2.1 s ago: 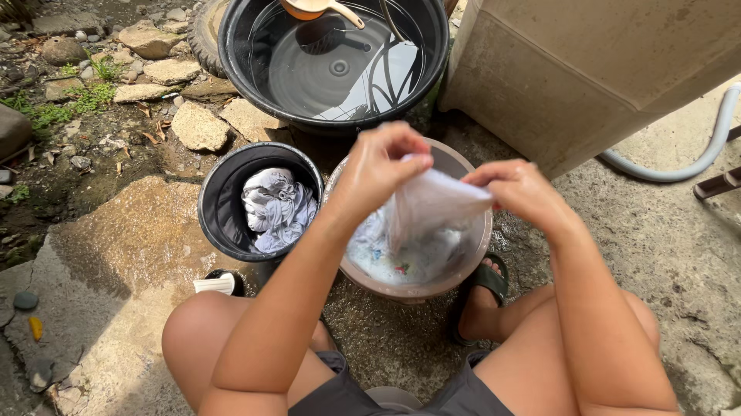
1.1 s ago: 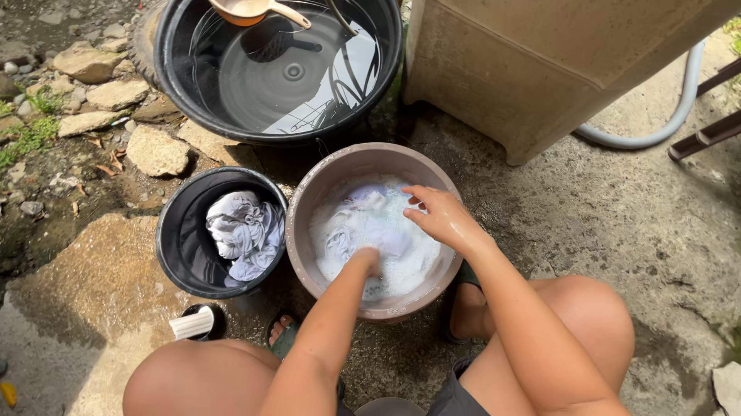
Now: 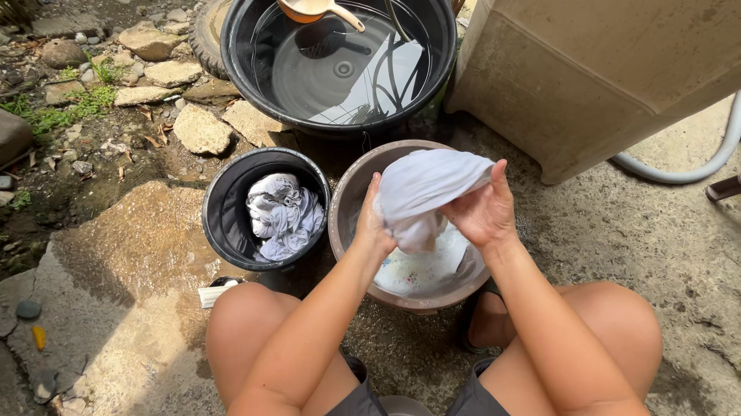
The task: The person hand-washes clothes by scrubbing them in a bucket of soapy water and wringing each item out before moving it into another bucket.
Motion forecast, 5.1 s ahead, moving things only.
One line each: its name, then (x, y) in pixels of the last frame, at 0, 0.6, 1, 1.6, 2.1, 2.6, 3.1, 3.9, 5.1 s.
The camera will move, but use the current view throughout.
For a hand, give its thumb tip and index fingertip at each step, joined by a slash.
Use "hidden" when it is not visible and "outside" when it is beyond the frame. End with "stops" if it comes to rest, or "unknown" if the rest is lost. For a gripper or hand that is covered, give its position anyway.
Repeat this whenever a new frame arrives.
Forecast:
plain white garment: (426, 191) (419, 211) (428, 207) (425, 220) (437, 221) (412, 270) (318, 183) (276, 226) (276, 226)
white garment with colorful print: hidden hidden hidden hidden hidden hidden hidden (442, 186) (413, 222)
left hand: (376, 173)/(403, 178) (387, 180)/(408, 180) (376, 184)/(418, 193) (400, 188)/(411, 191) (434, 222)/(429, 219) (446, 318)/(438, 308) (305, 159)/(300, 167) (393, 211)/(396, 192) (381, 210)/(386, 182)
right hand: (506, 164)/(454, 157) (466, 180)/(435, 181) (456, 177)/(434, 167) (452, 187)/(424, 194) (431, 172)/(426, 188) (385, 263)/(401, 258) (392, 233)/(403, 242) (482, 135)/(470, 150) (430, 226)/(434, 212)

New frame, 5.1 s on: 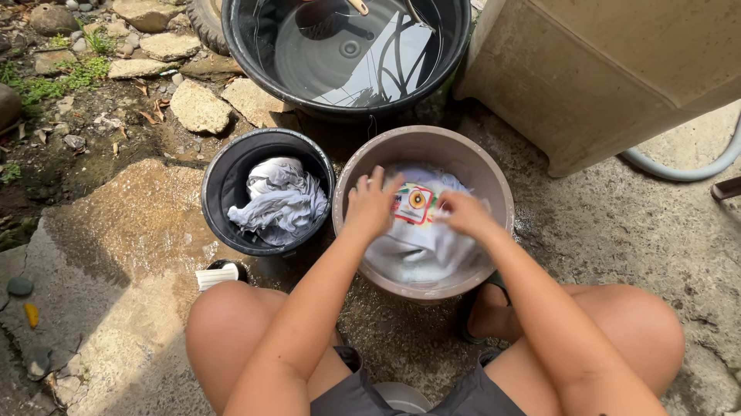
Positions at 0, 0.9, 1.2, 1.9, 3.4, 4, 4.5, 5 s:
white garment with colorful print: (417, 214) (425, 222) (451, 202) (454, 195) (436, 228) (421, 219) (421, 231) (279, 176)
left hand: (386, 201)/(392, 172) (407, 246)/(394, 228) (386, 181)/(399, 174) (501, 137)/(503, 120) (417, 190)/(428, 194) (403, 191)/(403, 194) (421, 206)/(414, 211) (264, 201)/(291, 189)
right hand: (434, 219)/(438, 204) (444, 221)/(446, 214) (521, 160)/(521, 160) (482, 156)/(482, 115) (488, 207)/(440, 196) (448, 194)/(448, 201) (421, 204)/(409, 208) (402, 165)/(398, 161)

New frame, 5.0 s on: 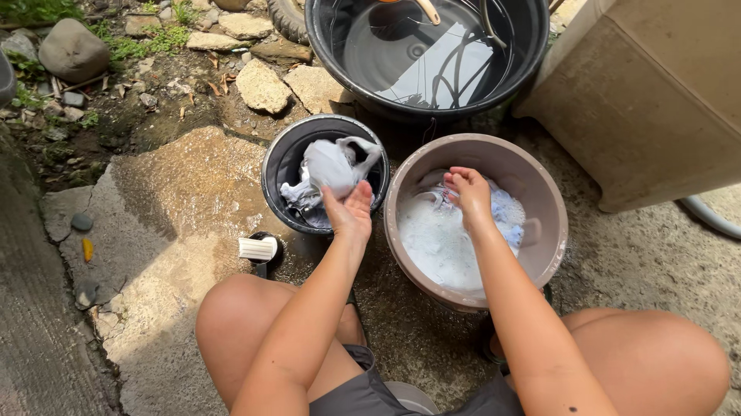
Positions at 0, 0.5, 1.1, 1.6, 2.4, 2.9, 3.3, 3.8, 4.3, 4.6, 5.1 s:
white garment with straps: hidden hidden (510, 223) (475, 240) (445, 248) (519, 200) (487, 198) (497, 206) (499, 212) (501, 212) (489, 210)
left hand: (318, 186)/(343, 180) (415, 183)/(422, 181) (450, 225)/(463, 212) (447, 210)/(457, 205) (425, 247)/(427, 243) (521, 191)/(539, 172) (492, 186)/(506, 161) (457, 172)/(477, 191) (495, 179)/(501, 175) (469, 172)/(502, 176) (443, 195)/(453, 217)
right hand: (456, 174)/(452, 169) (432, 259)/(436, 253) (561, 212)/(548, 201) (518, 233)/(513, 214) (462, 254)/(459, 250) (524, 210)/(544, 157) (503, 215)/(489, 218) (532, 245)/(528, 192) (513, 219)/(481, 199) (521, 221)/(481, 188) (541, 194)/(522, 181)

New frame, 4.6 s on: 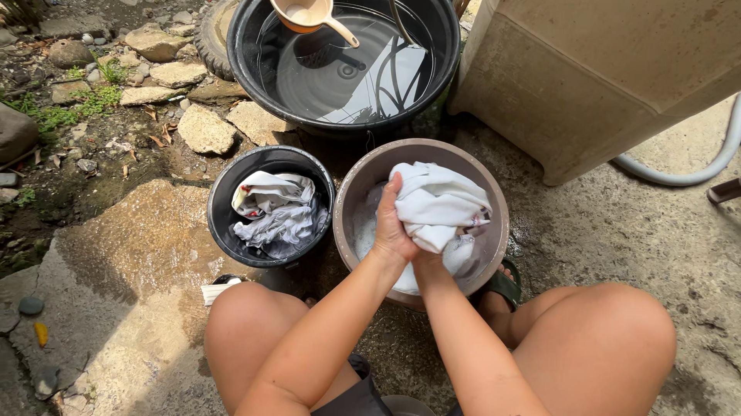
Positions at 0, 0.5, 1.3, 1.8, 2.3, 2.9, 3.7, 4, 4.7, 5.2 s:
white garment with straps: (438, 205) (430, 204) (440, 205) (427, 242) (291, 194) (298, 197) stops
small purple patterned garment: hidden hidden hidden hidden hidden (415, 257) (444, 231) (432, 211) (415, 208) (289, 174)
left hand: (393, 175)/(426, 173) (383, 199)/(402, 218) (448, 217)/(444, 204) (446, 285)/(445, 279) (263, 197)/(279, 183) (368, 195)/(373, 188) (454, 203)/(446, 209) (424, 194)/(413, 195) (436, 230)/(430, 221) (322, 180)/(289, 176)
right hand: (458, 209)/(420, 185) (465, 182)/(450, 172) (429, 175)/(424, 183) (412, 234)/(408, 236) (364, 151)/(352, 160) (406, 266)/(397, 247) (454, 209)/(426, 202) (450, 181)/(449, 186) (411, 171)/(412, 191) (389, 260)/(385, 244)

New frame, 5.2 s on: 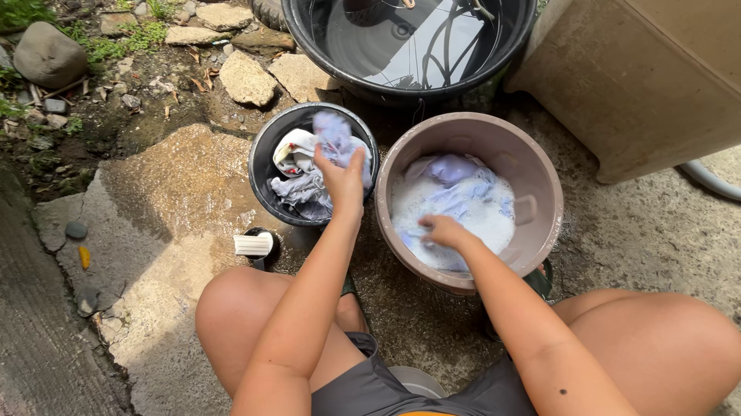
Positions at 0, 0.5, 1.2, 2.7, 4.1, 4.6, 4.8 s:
small purple patterned garment: (333, 136) (292, 190) stops
small light blue garment: (438, 237) (462, 206) (450, 205) (456, 207) (441, 206) (450, 202) (469, 196)
left hand: (365, 147)/(332, 139) (461, 190)/(450, 204) (463, 152)/(453, 175) (465, 156)/(448, 169) (429, 192)/(425, 179) (437, 179)/(440, 194) (470, 172)/(458, 187)
right hand: (417, 240)/(414, 223) (481, 178)/(481, 183) (482, 189)/(470, 199) (489, 199)/(465, 214) (467, 222)/(466, 202) (462, 194)/(466, 183) (492, 178)/(498, 179)

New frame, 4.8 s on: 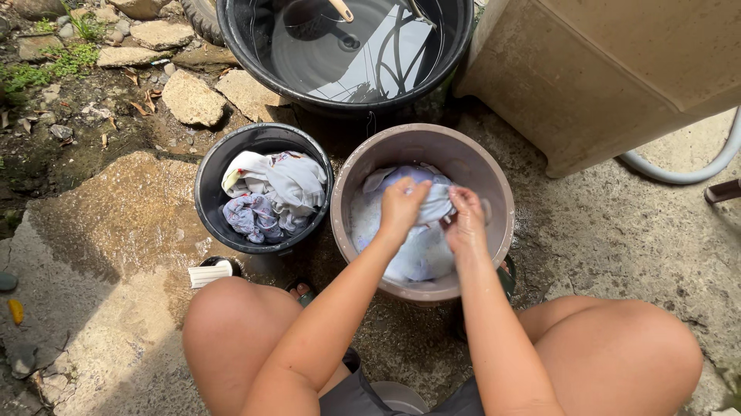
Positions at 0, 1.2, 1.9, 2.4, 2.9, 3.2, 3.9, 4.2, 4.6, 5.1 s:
small light blue garment: (432, 205) (440, 200) (294, 189) (286, 221) stops
lavender garment: (405, 177) (405, 177) (405, 177) (405, 177) (437, 215) (467, 204) (387, 209) (401, 212) (426, 205) (444, 159)
left hand: (429, 184)/(420, 198) (450, 225)/(435, 231) (330, 191)/(296, 174) (384, 193)/(389, 174) (409, 238)/(410, 199) (406, 189)/(408, 187) (395, 253)/(396, 210) (391, 244)/(386, 228) (454, 181)/(435, 174) (475, 98)/(464, 99)
right hand: (451, 187)/(457, 186) (439, 153)/(440, 189) (377, 244)/(380, 245) (388, 258)/(386, 252) (483, 193)/(483, 182) (553, 172)/(554, 161) (409, 256)/(408, 233) (410, 240)/(412, 236) (442, 223)/(453, 152) (411, 206)/(418, 177)

